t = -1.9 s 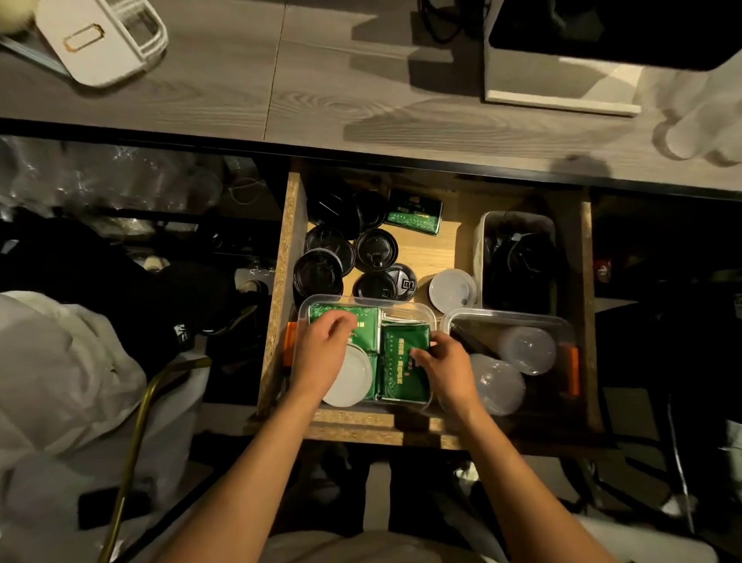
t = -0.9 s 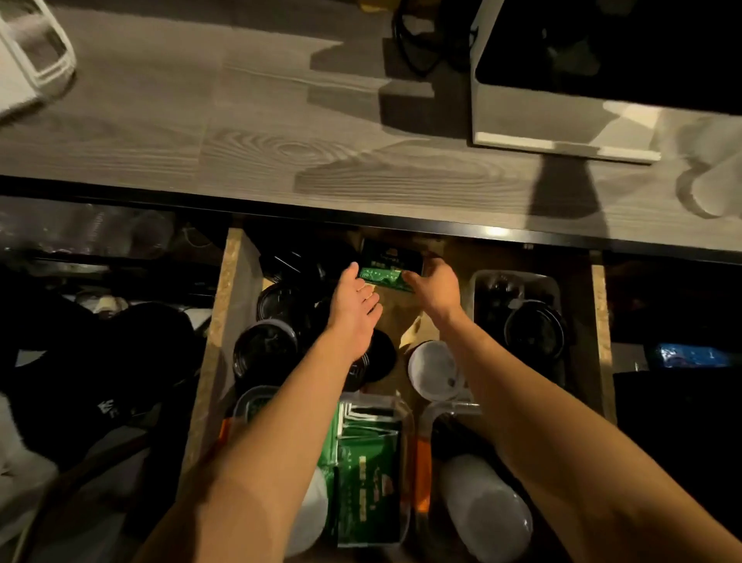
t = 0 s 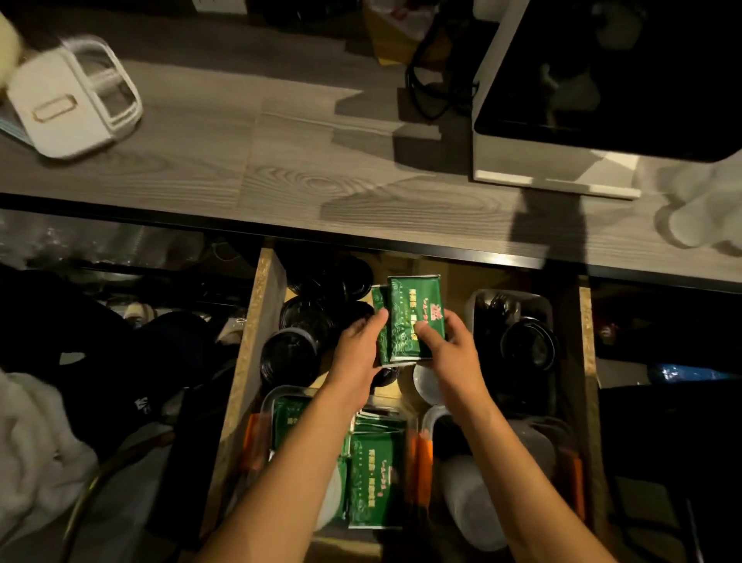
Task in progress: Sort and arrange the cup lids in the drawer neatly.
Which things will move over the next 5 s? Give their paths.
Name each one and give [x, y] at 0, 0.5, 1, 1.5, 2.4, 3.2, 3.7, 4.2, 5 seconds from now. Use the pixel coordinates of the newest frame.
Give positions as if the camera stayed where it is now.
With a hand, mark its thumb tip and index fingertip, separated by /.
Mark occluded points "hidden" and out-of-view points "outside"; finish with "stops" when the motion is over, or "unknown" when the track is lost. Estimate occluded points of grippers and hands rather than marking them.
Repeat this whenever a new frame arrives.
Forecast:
stack of green packets: [412, 317] [329, 368] [298, 414] [385, 455] [414, 447] [300, 502] [305, 493] [305, 493] [303, 485]
stack of white translucent lids: [332, 493] [332, 493] [332, 493] [308, 488] [370, 445] stops
left hand: [387, 313]/[395, 317] [338, 344]/[340, 343] [264, 403]/[274, 388] [297, 472]/[291, 434] [347, 435]/[339, 412] [271, 488]/[259, 459] [264, 479]/[269, 455] [276, 474]/[286, 485] [469, 344]/[475, 342]
right hand: [416, 326]/[415, 315] [342, 398]/[328, 361] [331, 410]/[328, 388] [406, 464]/[408, 451] [430, 457]/[432, 447] [319, 511]/[343, 487] [335, 509]/[343, 477] [323, 489]/[309, 483] [537, 360]/[540, 347]

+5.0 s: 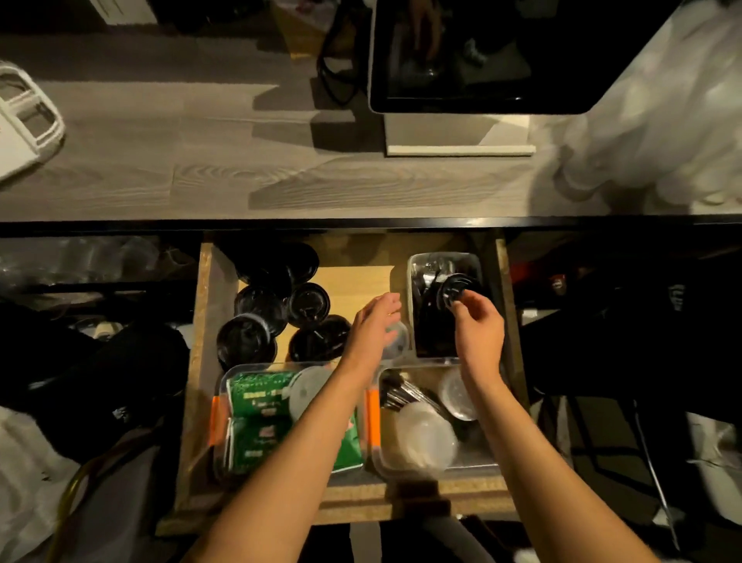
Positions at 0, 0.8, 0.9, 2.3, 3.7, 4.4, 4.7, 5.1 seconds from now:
stack of white translucent lids: [311, 392] [311, 392] [311, 392] [266, 358] [332, 315] [335, 295] [330, 312] [340, 316]
black cup lid: [457, 293] [451, 283] [450, 278] [330, 404] [373, 392] [410, 396] [422, 407] [435, 406]
left hand: [391, 297]/[401, 296] [441, 284]/[434, 273] [443, 277]/[438, 272] [221, 355]/[241, 353] [300, 307]/[292, 285] [301, 281]/[301, 254] [294, 295]/[308, 280] [318, 312]/[322, 287]
right hand: [455, 304]/[459, 292] [471, 284]/[463, 285] [472, 280]/[464, 273] [346, 406]/[333, 412] [353, 325]/[345, 318] [343, 300]/[340, 289] [341, 309]/[337, 282] [344, 318]/[337, 321]

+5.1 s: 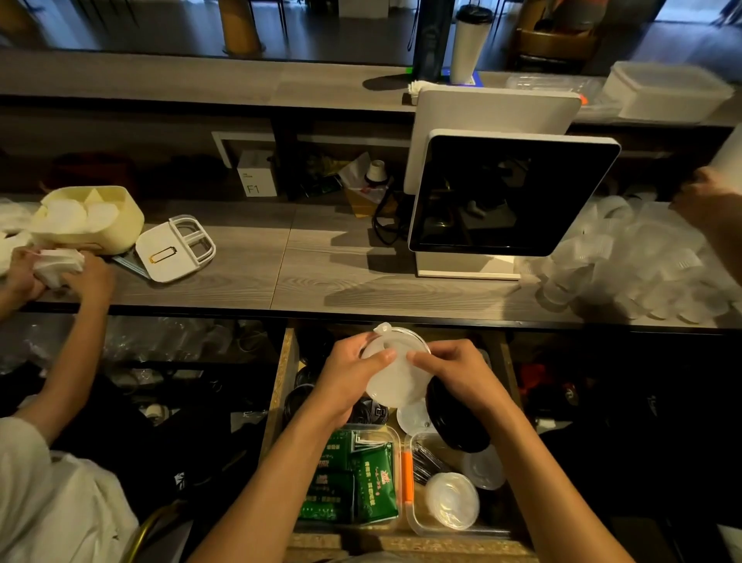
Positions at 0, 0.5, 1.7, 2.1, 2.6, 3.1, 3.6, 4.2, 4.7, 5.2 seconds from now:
stack of white translucent lids: [395, 366] [398, 381] [367, 392] [371, 387] [393, 381] [398, 390] [394, 377] [398, 393] [397, 394] [396, 387]
translucent cup lid: [414, 417] [414, 417] [414, 417] [414, 386] [397, 374] [401, 386] [395, 372] [399, 388] [398, 391] [396, 383]
black cup lid: [457, 414] [446, 449] [445, 415] [452, 407] [427, 419] [441, 411] [418, 437] [435, 437] [438, 431] [430, 426]
left hand: [393, 349]/[396, 336] [395, 380]/[386, 373] [365, 384]/[359, 380] [366, 378]/[365, 375] [379, 363]/[384, 368] [389, 370]/[388, 370] [389, 370]/[375, 362] [395, 385]/[385, 371] [393, 380]/[388, 373] [390, 376]/[383, 368]
right hand: [407, 351]/[402, 356] [414, 381]/[410, 399] [417, 393]/[422, 386] [430, 373]/[428, 373] [419, 377]/[419, 385] [413, 368]/[413, 368] [413, 391]/[416, 395] [410, 375]/[404, 379] [408, 379]/[410, 370] [413, 375]/[418, 382]

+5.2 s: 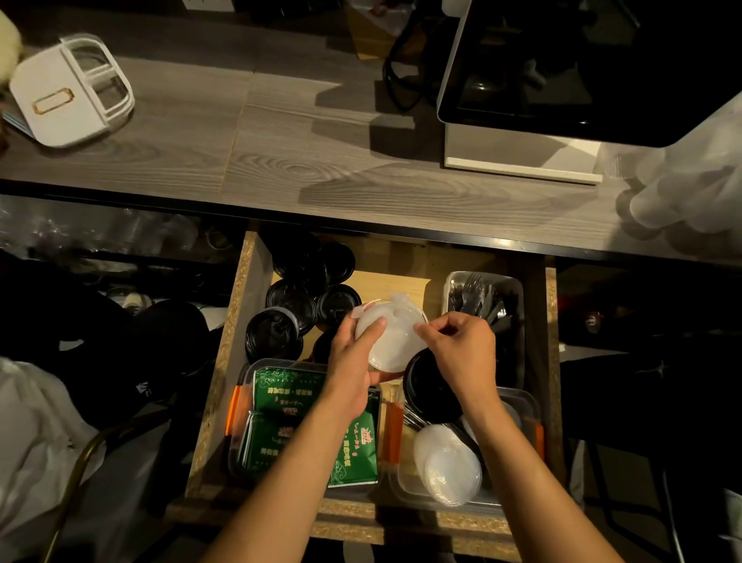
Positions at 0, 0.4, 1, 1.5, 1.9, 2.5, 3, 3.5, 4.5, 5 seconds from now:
stack of white translucent lids: [391, 335] [390, 346] [388, 350] [367, 328] [364, 345] [320, 325] [320, 315] [314, 320] [314, 323] [305, 316]
translucent cup lid: [392, 333] [391, 345] [388, 349] [367, 327] [364, 344] [320, 324] [320, 314] [314, 319] [313, 322] [304, 316]
translucent cup lid: [411, 355] [411, 355] [411, 355] [411, 355] [411, 355] [411, 355] [407, 338] [402, 345] [361, 310] [325, 317]
black cup lid: [432, 387] [437, 390] [442, 387] [454, 347] [411, 354] [353, 343] stops
left hand: [384, 321]/[376, 305] [385, 319]/[378, 313] [387, 327]/[380, 322] [365, 313]/[355, 316] [366, 331]/[364, 328] [316, 314]/[310, 315] [316, 304]/[312, 301] [310, 309]/[304, 310] [302, 310]/[300, 308] [311, 312]/[296, 301]
right hand: [418, 322]/[423, 333] [411, 331]/[421, 339] [400, 335]/[401, 349] [455, 278]/[438, 306] [418, 318]/[405, 333] [411, 331]/[415, 310] [414, 318]/[409, 316] [428, 335]/[421, 340] [370, 339]/[412, 283] [323, 343]/[331, 343]

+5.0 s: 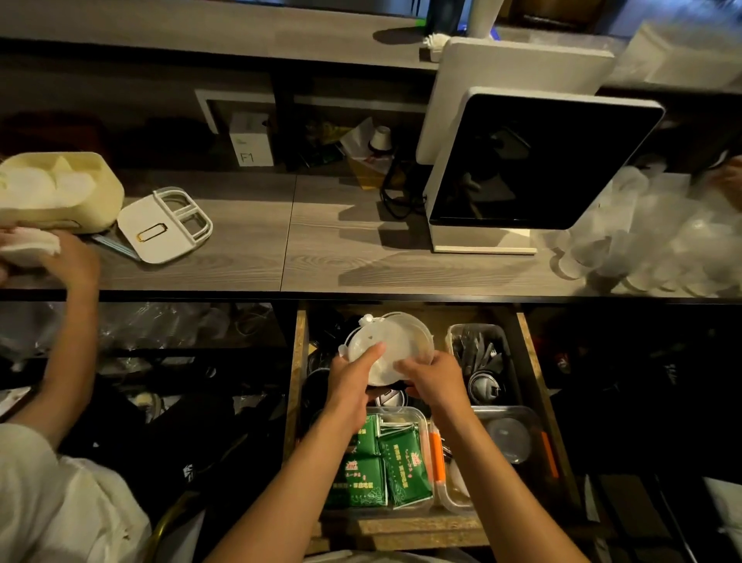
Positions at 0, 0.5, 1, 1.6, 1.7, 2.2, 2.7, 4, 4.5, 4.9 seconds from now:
stack of white translucent lids: [377, 352] [383, 349] [400, 350] [404, 352] [407, 356] [404, 366] [424, 346] stops
translucent cup lid: [378, 351] [384, 348] [400, 349] [405, 351] [408, 354] [407, 361] [427, 342] stops
translucent cup lid: [403, 341] [406, 337] [407, 345] [405, 351] [408, 354] [407, 362] [427, 342] stops
black cup lid: [486, 388] [486, 388] [486, 388] [486, 388] [486, 388] [467, 408] [475, 377] [430, 384] [415, 393] [419, 383]
black cup lid: hidden hidden hidden hidden hidden hidden hidden [486, 374] [489, 389] [497, 347]
left hand: [385, 345]/[366, 345] [386, 338]/[377, 340] [406, 339]/[391, 341] [402, 345]/[389, 342] [404, 350]/[391, 349] [403, 359]/[392, 360] [418, 345]/[407, 342] [437, 345]/[459, 347] [431, 356]/[448, 355] [430, 343]/[444, 345]
right hand: [398, 363]/[402, 363] [431, 327]/[427, 320] [434, 335]/[433, 351] [423, 341]/[420, 330] [425, 347]/[420, 335] [475, 383]/[480, 366] [490, 348]/[489, 333] [494, 368]/[492, 363] [506, 380]/[505, 373] [517, 347]/[515, 338]

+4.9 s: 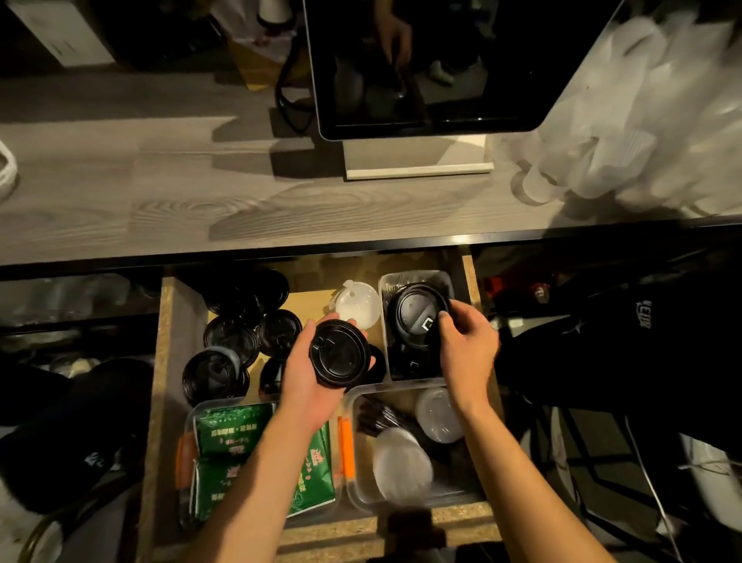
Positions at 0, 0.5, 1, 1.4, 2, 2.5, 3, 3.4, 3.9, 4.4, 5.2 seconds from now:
black cup lid: [274, 377] [274, 377] [274, 377] [274, 377] [274, 377] [274, 377] [274, 377] [274, 377] [274, 377] [293, 366] [218, 364]
black cup lid: [339, 353] [269, 393] [78, 424] [61, 492] [77, 468] [91, 446] [169, 414] [239, 388] [195, 370] [201, 362] [206, 371]
black cup lid: [419, 313] [310, 354] [233, 353] [156, 462] [163, 441] [171, 386] [216, 378] [261, 375] [214, 367] [220, 360] [231, 365]
left hand: [317, 320]/[342, 318] [272, 334]/[311, 325] [140, 334]/[181, 307] [105, 342]/[208, 356] unknown
right hand: [444, 313]/[444, 299] [338, 333]/[334, 311] [253, 335]/[250, 327] [121, 409]/[98, 356] [147, 384]/[108, 364] [204, 319]/[165, 313] [259, 323]/[230, 366] [289, 347]/[276, 361] [323, 331]/[319, 332] [317, 355]/[314, 357] [251, 341]/[251, 325]

